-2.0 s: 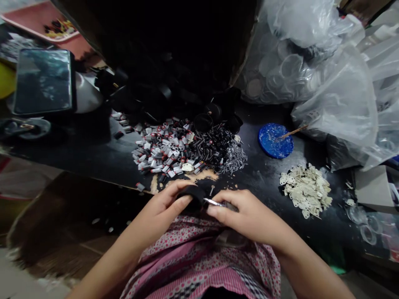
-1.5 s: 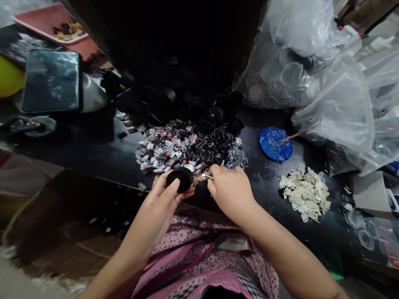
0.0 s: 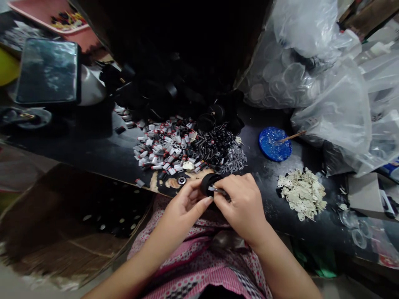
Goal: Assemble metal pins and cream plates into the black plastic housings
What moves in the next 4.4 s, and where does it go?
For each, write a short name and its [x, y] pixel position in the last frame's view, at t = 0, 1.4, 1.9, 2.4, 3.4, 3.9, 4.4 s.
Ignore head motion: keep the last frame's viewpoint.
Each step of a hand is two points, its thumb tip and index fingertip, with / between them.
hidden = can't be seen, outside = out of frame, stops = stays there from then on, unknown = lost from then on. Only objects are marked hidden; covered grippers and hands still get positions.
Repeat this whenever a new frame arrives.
round black plastic housing: [211, 185] [211, 177] [214, 181] [217, 186] [200, 188] hidden hidden
small metal hand tool: [221, 193] [235, 194] [227, 201] [229, 202] [214, 206] hidden hidden
small cream plate: hidden [222, 187] [221, 191] [220, 190] [203, 194] hidden hidden
left hand: [211, 194]/[208, 181] [208, 182]/[213, 177] [212, 185]/[212, 176] [217, 195]/[216, 184] [201, 195]/[199, 190] [96, 188]/[93, 173] [158, 100]/[146, 75]
right hand: [214, 188]/[212, 193] [225, 192]/[223, 191] [226, 196]/[220, 198] [228, 196]/[220, 197] [210, 204]/[205, 212] unknown

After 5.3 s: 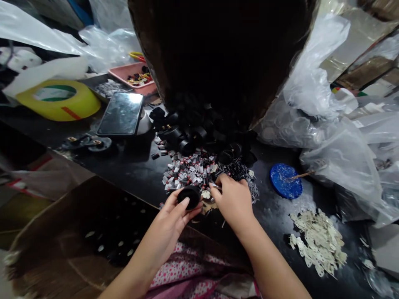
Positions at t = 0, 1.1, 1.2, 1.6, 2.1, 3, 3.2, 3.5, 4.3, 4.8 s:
round black plastic housing: [189, 198] [202, 193] [205, 195] [209, 203] [228, 209] [241, 208] [240, 208] [241, 210] [227, 224] [217, 200]
small metal hand tool: [215, 186] [239, 199] [241, 201] [239, 208] [300, 190] [286, 208] [281, 213] [279, 215] [253, 213] [241, 212]
small grey insert with red tip: hidden [221, 196] [223, 199] [225, 202] [242, 201] [273, 199] [259, 205] [255, 207] hidden hidden
left hand: [191, 195]/[190, 189] [203, 192]/[205, 189] [207, 193]/[209, 191] [216, 202]/[211, 195] [231, 205]/[228, 200] [244, 205]/[242, 201] [244, 206]/[244, 204] [243, 210]/[246, 207] [226, 220]/[231, 214] [219, 199]/[221, 196]
right hand: [213, 184]/[218, 186] [228, 193]/[225, 192] [230, 198]/[227, 197] [229, 206]/[229, 206] [296, 187]/[295, 188] [280, 199]/[277, 203] [266, 205]/[265, 208] [262, 209]/[261, 211] [241, 219]/[236, 220] [235, 207]/[232, 204]

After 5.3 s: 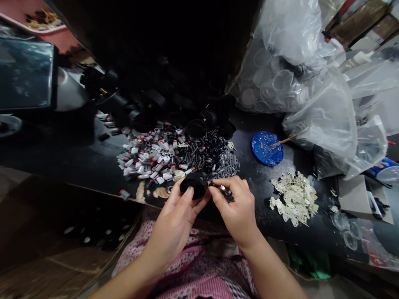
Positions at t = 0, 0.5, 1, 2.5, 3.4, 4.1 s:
round black plastic housing: [193, 187] [194, 189] [193, 189] [193, 198] [184, 190] [179, 184]
small metal hand tool: [226, 193] [229, 197] [229, 198] [220, 205] [218, 183] [219, 186]
left hand: [193, 184]/[196, 175] [193, 185]/[199, 181] [192, 186]/[197, 181] [193, 189]/[199, 184] [179, 188]/[184, 180] [180, 180]/[184, 174]
right hand: [212, 186]/[212, 185] [217, 190]/[211, 187] [213, 191]/[213, 188] [211, 202]/[205, 197] [216, 187]/[212, 188] [215, 187]/[213, 188]

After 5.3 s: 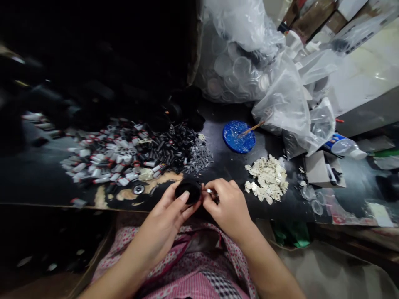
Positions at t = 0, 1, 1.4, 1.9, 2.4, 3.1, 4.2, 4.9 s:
round black plastic housing: [188, 192] [140, 191] [154, 183] [166, 176] [177, 184] [181, 184] [183, 184] [141, 215]
small metal hand tool: [212, 194] [179, 176] [191, 183] [200, 187] [188, 194] [249, 170] [202, 195] [171, 219]
small cream plate: hidden hidden hidden hidden hidden hidden [187, 188] [142, 220]
left hand: [190, 188]/[192, 181] [142, 187]/[145, 179] [154, 181]/[160, 175] [165, 184]/[168, 172] [178, 193]/[178, 182] [175, 186]/[181, 178] [181, 191]/[184, 182] [133, 217]/[138, 207]
right hand: [207, 192]/[205, 193] [177, 177]/[178, 176] [178, 183]/[179, 185] [182, 183]/[182, 187] [185, 185]/[184, 193] [244, 169]/[243, 170] [194, 191]/[188, 194] [150, 222]/[146, 228]

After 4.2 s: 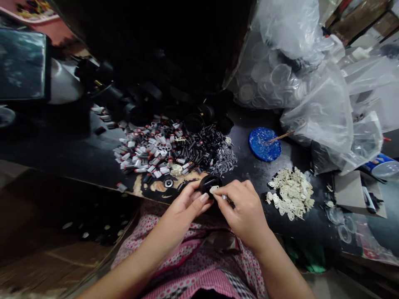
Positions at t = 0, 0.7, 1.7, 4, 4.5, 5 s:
round black plastic housing: [210, 185] [169, 207] hidden hidden hidden hidden
round black plastic housing: hidden hidden [179, 174] [154, 174] [157, 174] [117, 157]
small metal hand tool: [227, 199] [199, 218] [197, 182] hidden hidden hidden
small cream plate: [214, 189] [172, 213] hidden hidden hidden hidden
left hand: [209, 192]/[210, 183] [164, 208]/[166, 199] [170, 173]/[181, 157] [151, 171]/[155, 166] [150, 171]/[155, 165] [124, 153]/[125, 149]
right hand: [220, 193]/[214, 196] [181, 218]/[177, 222] [194, 183]/[185, 163] unknown

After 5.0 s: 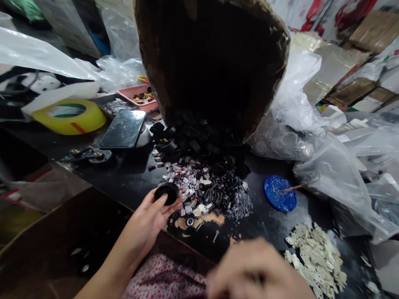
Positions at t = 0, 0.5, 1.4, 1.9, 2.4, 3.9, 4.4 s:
round black plastic housing: [166, 194] [185, 199] [208, 220] [226, 226] hidden [225, 251] [207, 224]
small metal hand tool: hidden [218, 189] [247, 228] [293, 202] [294, 203] [259, 246] [230, 219]
small grey insert with red tip: hidden hidden [227, 218] [284, 200] [285, 199] hidden hidden
left hand: [173, 192]/[171, 187] [187, 195]/[188, 191] [209, 218]/[207, 210] [227, 226]/[226, 216] unknown
right hand: [224, 244]/[203, 237] [218, 188]/[216, 188] [229, 221]/[229, 221] [290, 200]/[289, 201] [286, 199]/[287, 200] [239, 249]/[237, 251] [225, 216]/[226, 215]

